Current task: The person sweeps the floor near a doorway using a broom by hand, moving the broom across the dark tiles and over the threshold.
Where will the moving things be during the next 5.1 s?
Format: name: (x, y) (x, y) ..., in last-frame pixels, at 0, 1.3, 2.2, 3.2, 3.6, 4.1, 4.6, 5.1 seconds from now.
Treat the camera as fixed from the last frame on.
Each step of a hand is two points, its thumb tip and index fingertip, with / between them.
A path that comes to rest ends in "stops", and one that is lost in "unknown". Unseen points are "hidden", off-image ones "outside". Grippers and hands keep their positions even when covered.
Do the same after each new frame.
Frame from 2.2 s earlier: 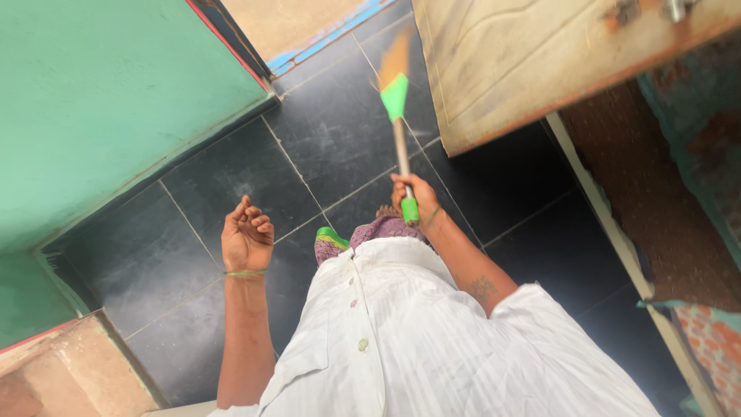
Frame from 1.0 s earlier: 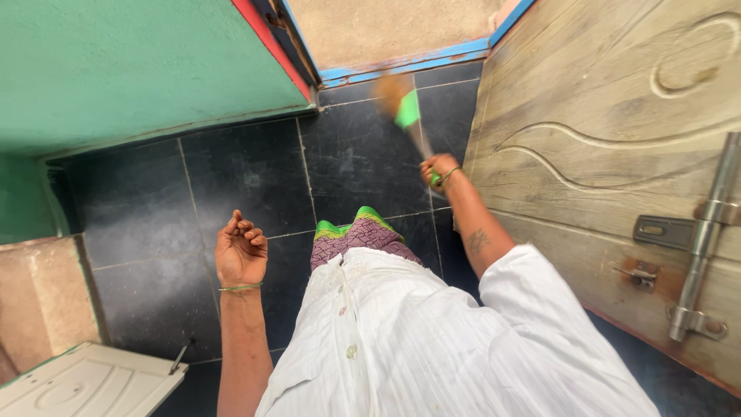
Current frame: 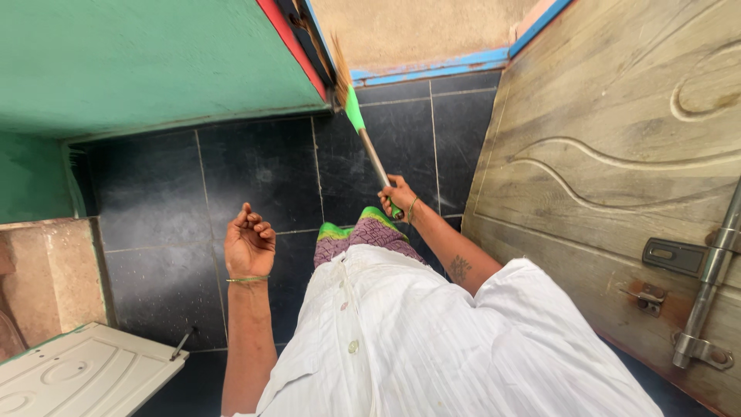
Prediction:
grass broom with green and metal handle: (358, 123) (491, 100) (486, 63) (456, 112) (497, 123) (380, 117) (466, 112) (438, 126)
left hand: (241, 212)/(245, 206) (232, 228)/(236, 223) (228, 236)/(230, 231) (219, 248)/(222, 242) (230, 235)/(233, 231) (245, 210)/(248, 206) (238, 202)/(241, 198) (234, 179)/(238, 174)
right hand: (383, 195)/(387, 178) (461, 171)/(474, 158) (464, 151)/(481, 133) (447, 171)/(452, 165) (494, 153)/(463, 170) (420, 188)/(422, 168) (459, 169)/(464, 162) (435, 175)/(443, 166)

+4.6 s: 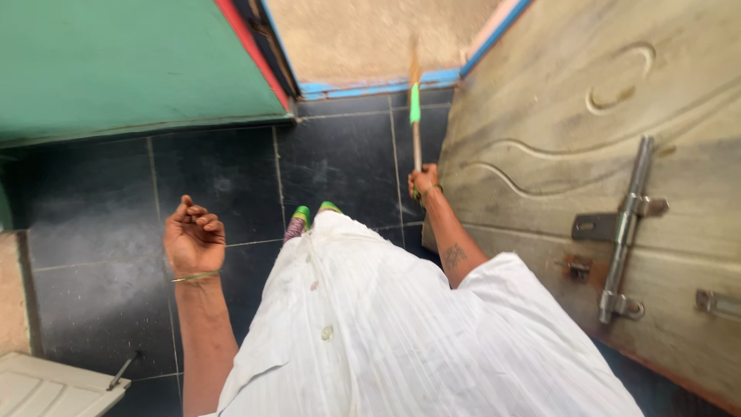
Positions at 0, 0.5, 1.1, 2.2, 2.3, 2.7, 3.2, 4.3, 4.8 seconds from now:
grass broom with green and metal handle: (416, 117) (391, 132) (398, 142) (429, 30) (435, 29) (391, 85) (380, 55) (373, 66) (331, 119)
left hand: (182, 205)/(185, 200) (178, 181)/(182, 176) (179, 104)/(187, 100) (193, 89)/(199, 83) (193, 90)/(198, 84) (195, 81)/(201, 76) (179, 93)/(187, 87) (255, 49)/(290, 51) (344, 18)/outside
right hand: (413, 171)/(418, 165) (391, 179)/(398, 170) (372, 172)/(374, 172) (417, 102)/(420, 98) (417, 110)/(428, 101) (389, 137)/(394, 131) (375, 137)/(386, 122) (378, 135)/(387, 124) (371, 151)/(371, 153)

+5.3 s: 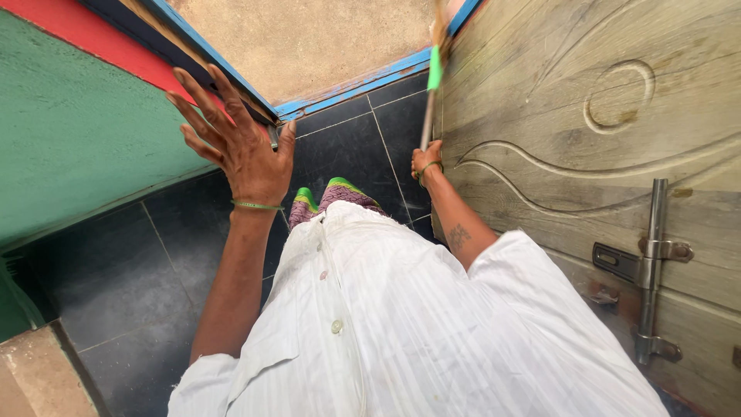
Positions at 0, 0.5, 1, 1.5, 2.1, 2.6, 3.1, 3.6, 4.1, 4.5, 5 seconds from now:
grass broom with green and metal handle: (433, 85) (383, 64) (389, 127) (440, 99) (319, 135) (424, 109) (388, 131) (345, 143) (423, 106) (311, 133) (405, 111)
left hand: (297, 125)/(215, 79) (294, 137)/(221, 87) (298, 144)/(232, 101) (291, 159)/(231, 116) (281, 171)/(224, 130) (283, 175)/(236, 141) (288, 174)/(245, 138) (293, 173)/(255, 135) (290, 178)/(255, 144) (289, 182)/(253, 150) (280, 185)/(245, 157)
right hand: (417, 151)/(427, 143) (410, 160)/(415, 141) (412, 186)/(416, 173) (433, 176)/(442, 157) (371, 215)/(371, 192) (414, 186)/(422, 173) (396, 187)/(400, 171) (379, 189)/(378, 177) (419, 168)/(430, 150) (366, 201)/(361, 178) (405, 175)/(413, 161)

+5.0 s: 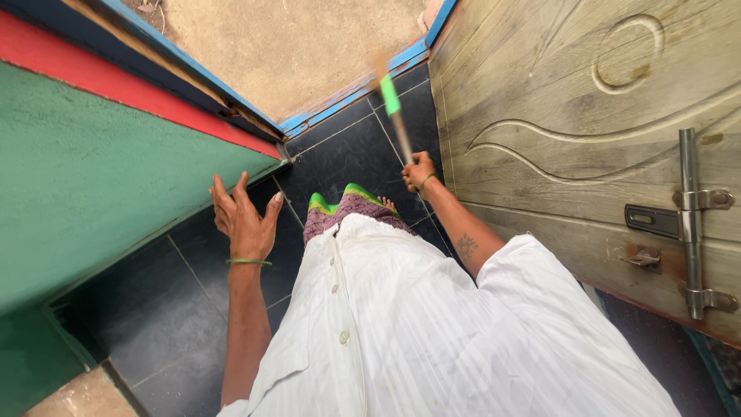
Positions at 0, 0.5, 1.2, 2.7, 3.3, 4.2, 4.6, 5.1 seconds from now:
grass broom with green and metal handle: (394, 108) (397, 128) (346, 151) (383, 119) (380, 141) (415, 115) (407, 80) (327, 126)
left hand: (282, 197)/(246, 176) (285, 195)/(249, 173) (283, 197)/(249, 176) (276, 203)/(241, 185) (282, 208)/(248, 189) (278, 211)/(243, 195) (278, 212)/(244, 196) (278, 217)/(245, 202)
right hand: (405, 170)/(410, 155) (397, 175)/(405, 161) (388, 189)/(388, 173) (403, 168)/(406, 160) (391, 189)/(396, 177) (413, 164)/(420, 150) (422, 166)/(431, 146) (380, 182)/(381, 163)

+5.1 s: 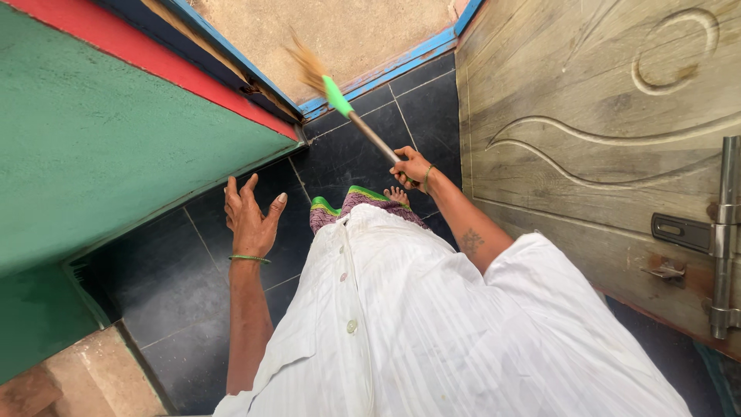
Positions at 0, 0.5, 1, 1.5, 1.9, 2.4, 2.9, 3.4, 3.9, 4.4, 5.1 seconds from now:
grass broom with green and metal handle: (345, 109) (370, 128) (339, 112) (404, 57) (352, 152) (460, 59) (388, 91) (432, 80) (362, 11) (335, 111) (430, 71)
left hand: (285, 196)/(254, 177) (274, 208)/(242, 192) (286, 198)/(255, 180) (275, 209)/(244, 194) (279, 209)/(248, 193) (277, 207)/(245, 192) (278, 200)/(246, 184) (277, 205)/(245, 192) (281, 204)/(247, 191) (272, 217)/(238, 204) (280, 210)/(248, 196)
right hand: (393, 171)/(396, 153) (392, 168)/(393, 167) (389, 173)/(390, 154) (412, 153)/(423, 131) (402, 169)/(403, 166) (458, 136)/(466, 122) (443, 159)/(442, 142) (419, 132)/(423, 122) (403, 120)/(406, 96) (380, 152)/(379, 145) (435, 141)/(442, 129)

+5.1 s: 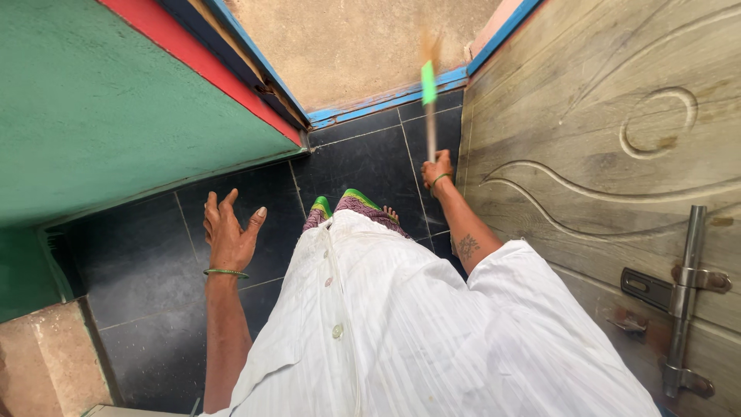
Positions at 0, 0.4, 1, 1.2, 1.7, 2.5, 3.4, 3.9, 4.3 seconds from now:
grass broom with green and metal handle: (430, 97) (443, 113) (315, 136) (345, 159) (446, 87) (444, 66) (325, 124) (462, 62) (383, 136)
right hand: (426, 164)/(434, 154) (427, 165)/(436, 156) (365, 198)/(367, 179) (377, 184)/(382, 186) (435, 158)/(445, 149) (441, 159)/(452, 143) (377, 178)/(380, 174) (440, 143)/(452, 132) (391, 180)/(395, 179)

